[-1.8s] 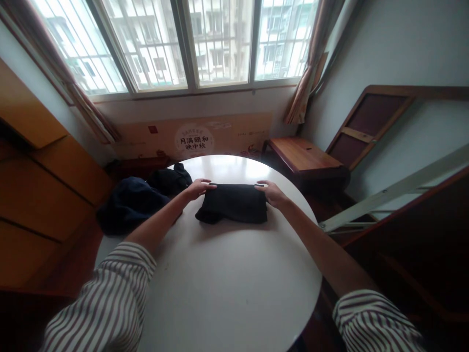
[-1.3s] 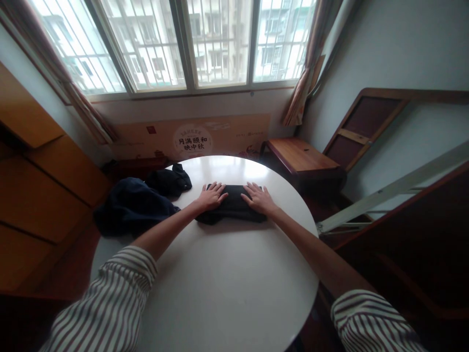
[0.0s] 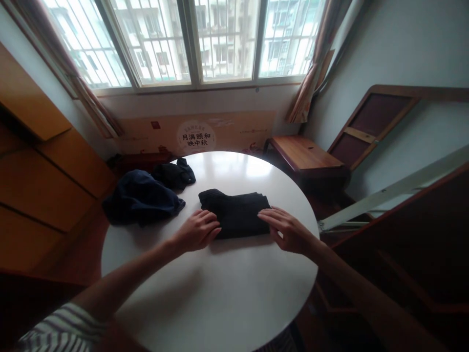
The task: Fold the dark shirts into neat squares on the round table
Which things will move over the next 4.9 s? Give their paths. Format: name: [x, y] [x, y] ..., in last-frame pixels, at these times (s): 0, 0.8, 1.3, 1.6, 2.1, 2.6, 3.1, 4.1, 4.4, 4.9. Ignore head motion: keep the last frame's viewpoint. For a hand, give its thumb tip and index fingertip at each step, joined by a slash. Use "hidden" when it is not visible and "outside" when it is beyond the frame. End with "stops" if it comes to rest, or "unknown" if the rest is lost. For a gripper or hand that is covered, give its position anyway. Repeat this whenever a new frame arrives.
left hand: [220, 232]/[224, 225] [243, 218]/[245, 206] [248, 207]/[248, 199] [248, 205]/[246, 200] [249, 198]/[247, 199] [246, 194]/[244, 197] [221, 202]/[217, 202] [227, 239]/[229, 217] [220, 240]/[220, 222] [208, 223]/[218, 211]
right hand: [267, 229]/[250, 217] [259, 206]/[258, 205] [252, 198]/[250, 194] [252, 196]/[253, 199] [251, 196]/[252, 200] [250, 192]/[253, 199] [249, 190]/[251, 195] [247, 195]/[248, 196] [246, 199]/[249, 198] [250, 231]/[236, 214]

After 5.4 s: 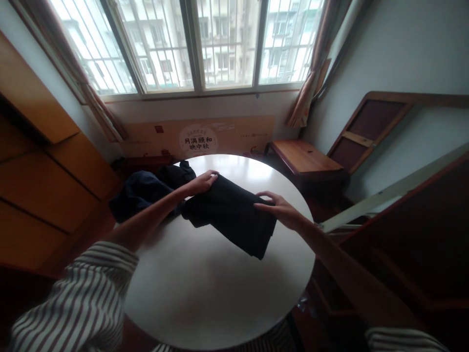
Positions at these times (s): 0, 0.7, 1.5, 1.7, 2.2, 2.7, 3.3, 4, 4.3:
black folded garment: [233, 213] [229, 211] [232, 215] [239, 209] [280, 192] stops
left hand: [217, 175]/[220, 175] [265, 225]/[254, 226] [222, 221]/[214, 209] [228, 211]/[222, 201] [280, 211]/[273, 203] [276, 220]/[275, 222] [272, 216]/[273, 217] [270, 220]/[270, 218] [252, 217]/[250, 216]
right hand: [255, 204]/[254, 197] [266, 211]/[259, 205] [233, 203]/[238, 200] [243, 199]/[249, 199] [286, 188]/[289, 189] [257, 183]/[257, 175] [253, 184]/[252, 176] [276, 194]/[271, 187] [276, 209]/[272, 199]

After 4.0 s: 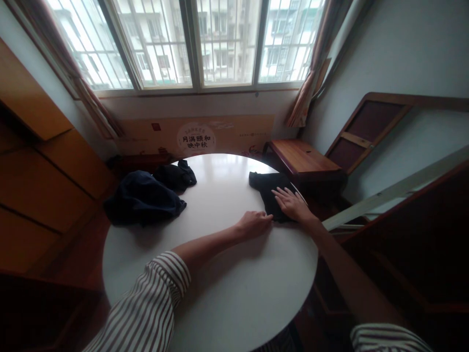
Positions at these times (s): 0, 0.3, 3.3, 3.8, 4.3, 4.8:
navy button-up shirt: [143, 198] [143, 198] [227, 216] [227, 222] [224, 224] [210, 236]
left hand: [271, 223]/[271, 221] [254, 220]/[252, 219] [160, 183]/[184, 185] [200, 195]/[205, 208] [197, 200]/[206, 205] [174, 220]/[178, 218]
right hand: [277, 196]/[272, 189] [277, 212]/[273, 201] unknown

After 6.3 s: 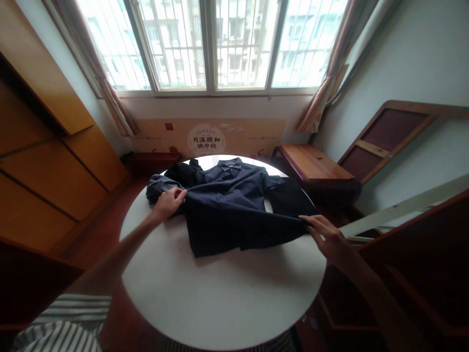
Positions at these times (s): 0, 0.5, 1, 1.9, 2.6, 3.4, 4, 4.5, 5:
navy button-up shirt: [234, 208] [232, 209] [228, 203] [227, 232] [225, 228] [230, 227] [225, 225] [225, 222] [230, 221]
left hand: [192, 194]/[186, 198] [201, 250]/[207, 248] [179, 240]/[178, 242] [206, 181]/[198, 181] [216, 178]/[214, 175] [223, 184]/[217, 177] [223, 184]/[218, 177] [217, 177]/[214, 174] [215, 170]/[213, 158]
right hand: [307, 228]/[299, 220] [267, 256]/[257, 238] [279, 231]/[264, 224] [226, 219]/[222, 204] [212, 275]/[194, 249] [211, 237]/[207, 238] [238, 168]/[242, 165] [239, 167]/[236, 163] [244, 171]/[235, 168]

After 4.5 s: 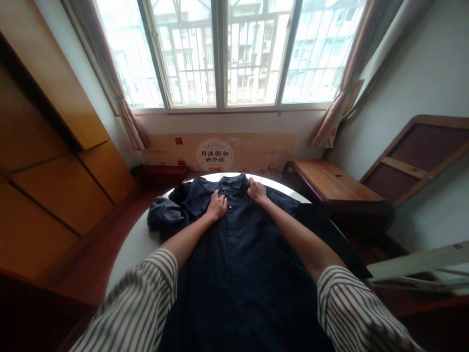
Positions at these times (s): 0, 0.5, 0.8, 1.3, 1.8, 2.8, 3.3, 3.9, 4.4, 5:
navy button-up shirt: [234, 254] [242, 254] [235, 252] [236, 256] [236, 258] [238, 267] [238, 273] [240, 273] [241, 277] [244, 275]
left hand: [226, 198]/[223, 195] [224, 189]/[221, 177] [230, 191]/[229, 181] [243, 214]/[241, 204] [243, 214]/[241, 204] [186, 339]/[205, 334] outside/[177, 345] outside/[174, 349] [217, 217]/[217, 208] [181, 185]/[171, 172]
right hand: [251, 187]/[247, 182] [257, 193]/[247, 189] [265, 189]/[261, 181] [284, 202]/[283, 193] [293, 197]/[300, 194] [349, 341]/[328, 339] outside outside [210, 263]/[206, 244] [212, 264]/[209, 245]

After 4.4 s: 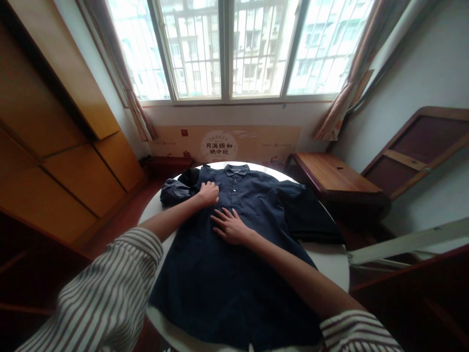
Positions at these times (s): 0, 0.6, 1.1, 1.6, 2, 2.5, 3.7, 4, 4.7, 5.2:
left hand: [220, 197]/[220, 190] [190, 169]/[181, 158] [202, 186]/[202, 179] [207, 208]/[209, 202] [159, 310]/[173, 296] [148, 290]/[159, 277] [229, 225]/[233, 222] [229, 229]/[234, 224] stops
right hand: [213, 231]/[210, 218] [215, 231]/[212, 219] [212, 237]/[210, 220] [220, 337]/[199, 297] [307, 343]/[295, 294] [342, 322]/[314, 297] [289, 180]/[294, 184] [281, 175]/[286, 168] [263, 179]/[267, 174] [268, 177]/[276, 174]

